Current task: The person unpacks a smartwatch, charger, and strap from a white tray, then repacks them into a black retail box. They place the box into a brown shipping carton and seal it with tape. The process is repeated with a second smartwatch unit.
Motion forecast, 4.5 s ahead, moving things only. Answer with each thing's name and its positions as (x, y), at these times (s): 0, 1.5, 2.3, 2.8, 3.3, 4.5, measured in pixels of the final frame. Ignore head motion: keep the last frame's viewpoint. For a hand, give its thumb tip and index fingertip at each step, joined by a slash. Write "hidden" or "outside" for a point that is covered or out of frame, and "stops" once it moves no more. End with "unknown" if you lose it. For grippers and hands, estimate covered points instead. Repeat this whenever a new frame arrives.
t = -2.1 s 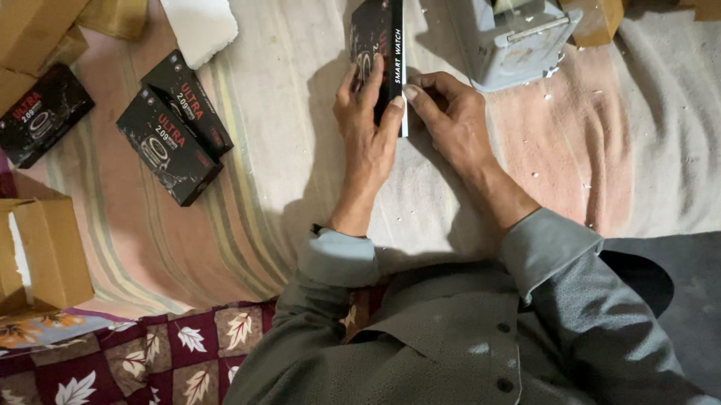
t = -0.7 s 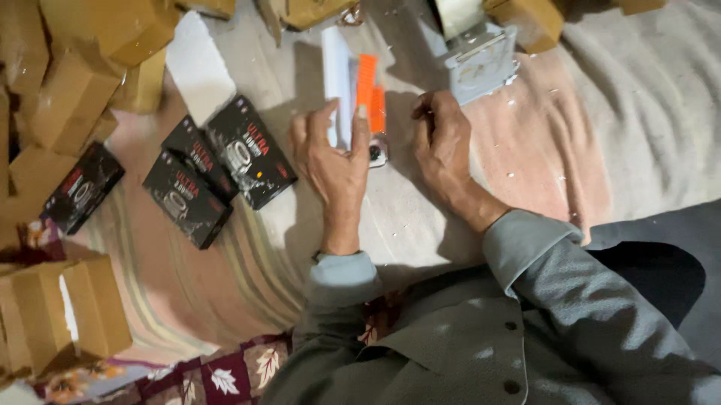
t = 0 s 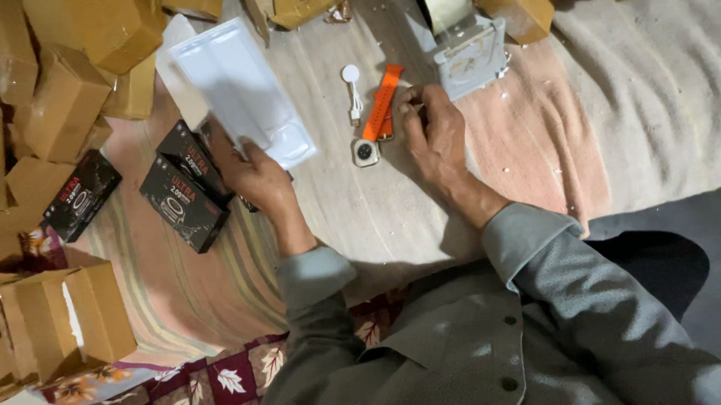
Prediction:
white plastic tray: (243, 97) (304, 134) (326, 143) (356, 151) (353, 150) (346, 155)
smartwatch body: (365, 152) (371, 167) (387, 177) (373, 113) (369, 105) (411, 112)
left hand: (251, 139)/(225, 115) (262, 102)/(290, 93) (279, 105)/(300, 98) (316, 109)/(329, 102) (305, 114)/(318, 109) (306, 114)/(318, 109)
right hand: (411, 111)/(410, 101) (377, 163)/(383, 147) (377, 185)/(386, 161) (408, 75)/(382, 93) (406, 72)/(378, 86) (424, 90)/(390, 100)

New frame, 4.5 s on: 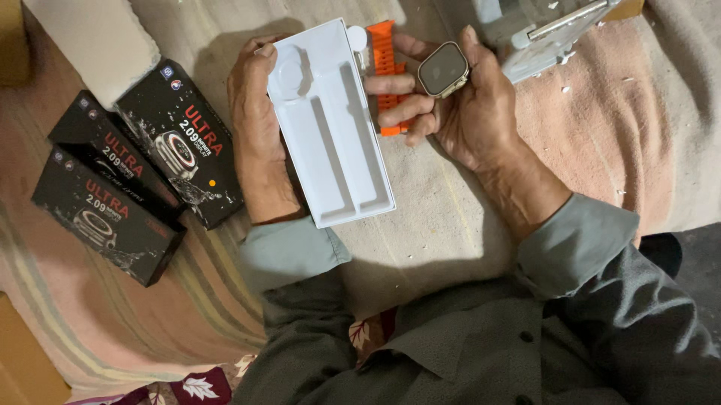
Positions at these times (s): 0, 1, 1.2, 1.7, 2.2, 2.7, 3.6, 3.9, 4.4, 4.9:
white plastic tray: (331, 124) (338, 127) (338, 127) (340, 127) (342, 125) (345, 127) (349, 128) (360, 143) (368, 143) (352, 130)
smartwatch body: (443, 70) (451, 71) (450, 72) (427, 66) (432, 62) (436, 52) (431, 66) (406, 97) (415, 118) (440, 96)
left hand: (263, 52)/(282, 42) (276, 56)/(296, 50) (277, 53)/(297, 44) (280, 53)/(297, 49) (277, 48)/(298, 46) (281, 46)/(299, 49) (285, 53)/(298, 45) (320, 62)/(338, 62) (331, 57)/(345, 64) (302, 45)/(320, 46)
right hand: (472, 36)/(400, 38) (490, 16)/(445, 99) (473, 19)/(442, 94) (454, 34)/(429, 100) (471, 40)/(410, 47) (519, 39)/(427, 23) (423, 86)/(414, 58) (414, 103)/(389, 97) (399, 129)/(409, 79) (454, 104)/(437, 59)

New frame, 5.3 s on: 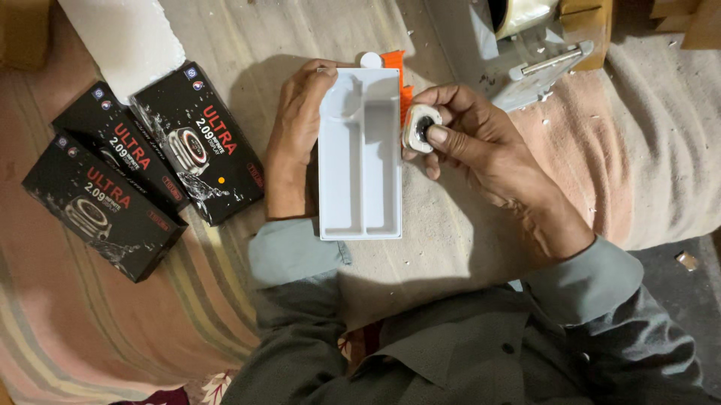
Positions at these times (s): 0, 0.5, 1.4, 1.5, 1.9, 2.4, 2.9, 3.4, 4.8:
white plastic tray: (360, 154) (361, 157) (366, 154) (366, 155) (365, 153) (358, 148) (378, 150) (398, 160) (396, 165)
smartwatch body: (422, 128) (457, 116) (448, 108) (445, 109) (445, 117) (437, 107) (440, 100) (408, 111) (380, 111)
left hand: (329, 72)/(338, 79) (335, 75)/(350, 81) (336, 72)/(347, 76) (336, 71)/(348, 77) (331, 71)/(343, 80) (318, 69)/(328, 65) (336, 70)/(346, 73) (368, 82)/(375, 70) (364, 74)/(389, 76)
right hand: (434, 130)/(417, 105) (472, 105)/(458, 91) (460, 98)/(447, 88) (455, 97)/(442, 84) (479, 85)/(437, 71) (541, 78)/(434, 44) (481, 64)/(431, 33) (413, 68)/(394, 75) (384, 93)/(382, 72)

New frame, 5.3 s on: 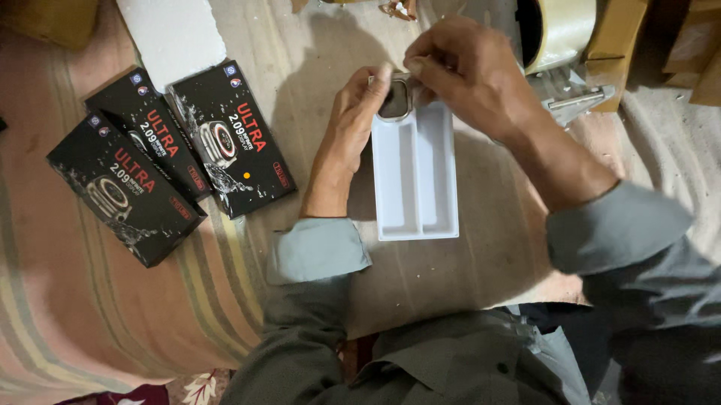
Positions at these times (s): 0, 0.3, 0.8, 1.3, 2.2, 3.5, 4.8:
white plastic tray: (413, 158) (377, 130) (338, 109) (376, 144) (373, 150) (338, 134) (371, 139)
smartwatch body: (393, 98) (339, 79) (292, 71) (352, 89) (347, 95) (301, 85) (333, 89)
long orange strap half: (428, 71) (428, 71) (417, 107) (460, 125) (390, 164) (356, 148) (389, 153)
short orange strap half with buckle: (458, 125) (458, 125) (458, 125) (458, 125) (454, 124) (373, 151) (401, 155)
white charger cable: (413, 79) (413, 79) (413, 79) (413, 79) (413, 79) (413, 79) (441, 115)
left hand: (381, 72)/(397, 81) (317, 54)/(324, 55) (281, 52)/(284, 45) (333, 54)/(349, 69) (322, 58)/(344, 72) (277, 54)/(292, 59) (305, 58)/(327, 72)
right hand: (413, 63)/(414, 60) (458, 121)/(457, 117) (412, 109)/(435, 98) (478, 101)/(478, 106) (446, 130)/(452, 137) (404, 150)/(412, 166) (443, 132)/(448, 132)

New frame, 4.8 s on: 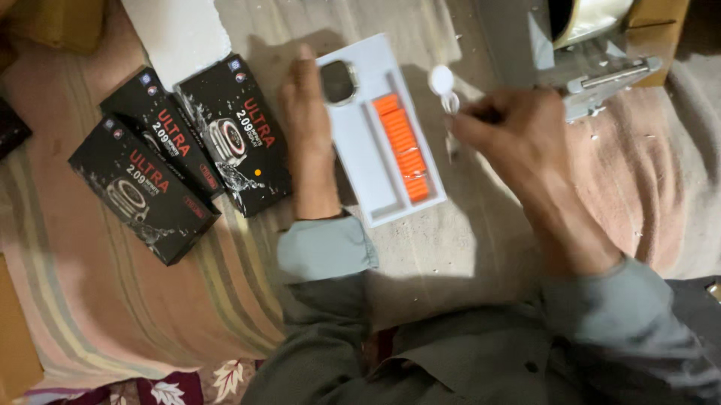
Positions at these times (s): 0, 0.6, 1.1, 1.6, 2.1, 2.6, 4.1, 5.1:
black smartwatch box lid with orange dot: (237, 135) (237, 135) (221, 166) (257, 112) (455, 118) (521, 153) (480, 130) (452, 121)
white plastic tray: (380, 130) (411, 139) (434, 131) (453, 117) (462, 121) (485, 140) hidden hidden
smartwatch body: (337, 81) (381, 86) (431, 68) (458, 53) (478, 46) hidden hidden hidden
long orange strap half: (400, 144) (430, 161) (447, 160) (456, 155) (465, 157) hidden hidden hidden
short orange strap half with buckle: (406, 149) (434, 164) (451, 164) (458, 163) (469, 165) hidden hidden hidden
white charger cable: (447, 104) (398, 166) (414, 162) (445, 151) (466, 156) hidden hidden hidden
left hand: (305, 51)/(331, 64) (353, 49)/(373, 71) (289, 71)/(234, 57) (254, 134)/(215, 47) (401, 141)/(394, 46) (457, 158)/(468, 67) (414, 176)/(455, 117) (409, 136)/(409, 95)
right hand: (452, 121)/(459, 120) (430, 138)/(451, 124) (459, 132)/(442, 140) (472, 133)/(453, 132) (483, 135)/(458, 136) (508, 120)/(458, 131) (491, 116)/(474, 102) (457, 131)/(448, 124)

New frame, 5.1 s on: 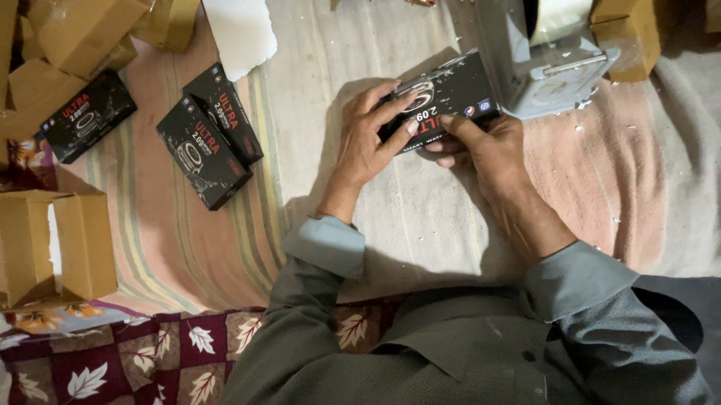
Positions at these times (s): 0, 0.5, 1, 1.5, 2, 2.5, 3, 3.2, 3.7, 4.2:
black smartwatch box lid with orange dot: (434, 104) (416, 102) (423, 101) (434, 96) (469, 84) (469, 84) (469, 84) (469, 84) (420, 94) (459, 111)
brown shipping carton: hidden hidden outside (310, 15) (443, 126) (465, 151) (418, 166) (403, 165) (344, 185) (370, 176)
left hand: (414, 125)/(413, 94) (311, 25)/(318, 23) outside (270, 102)/(263, 75) (368, 177)/(367, 152) (451, 113)/(462, 86) (377, 114)/(407, 115) (338, 112)/(374, 121) (265, 160)/(315, 149) (302, 142)/(355, 132)
right hand: (448, 118)/(444, 115) (442, 110)/(443, 115) (448, 105)/(445, 126) (474, 89)/(453, 131) (544, 94)/(518, 110) (505, 137)/(493, 140) (473, 146)/(457, 140) (448, 184)/(450, 182) (421, 120)/(441, 69) (463, 105)/(494, 77)

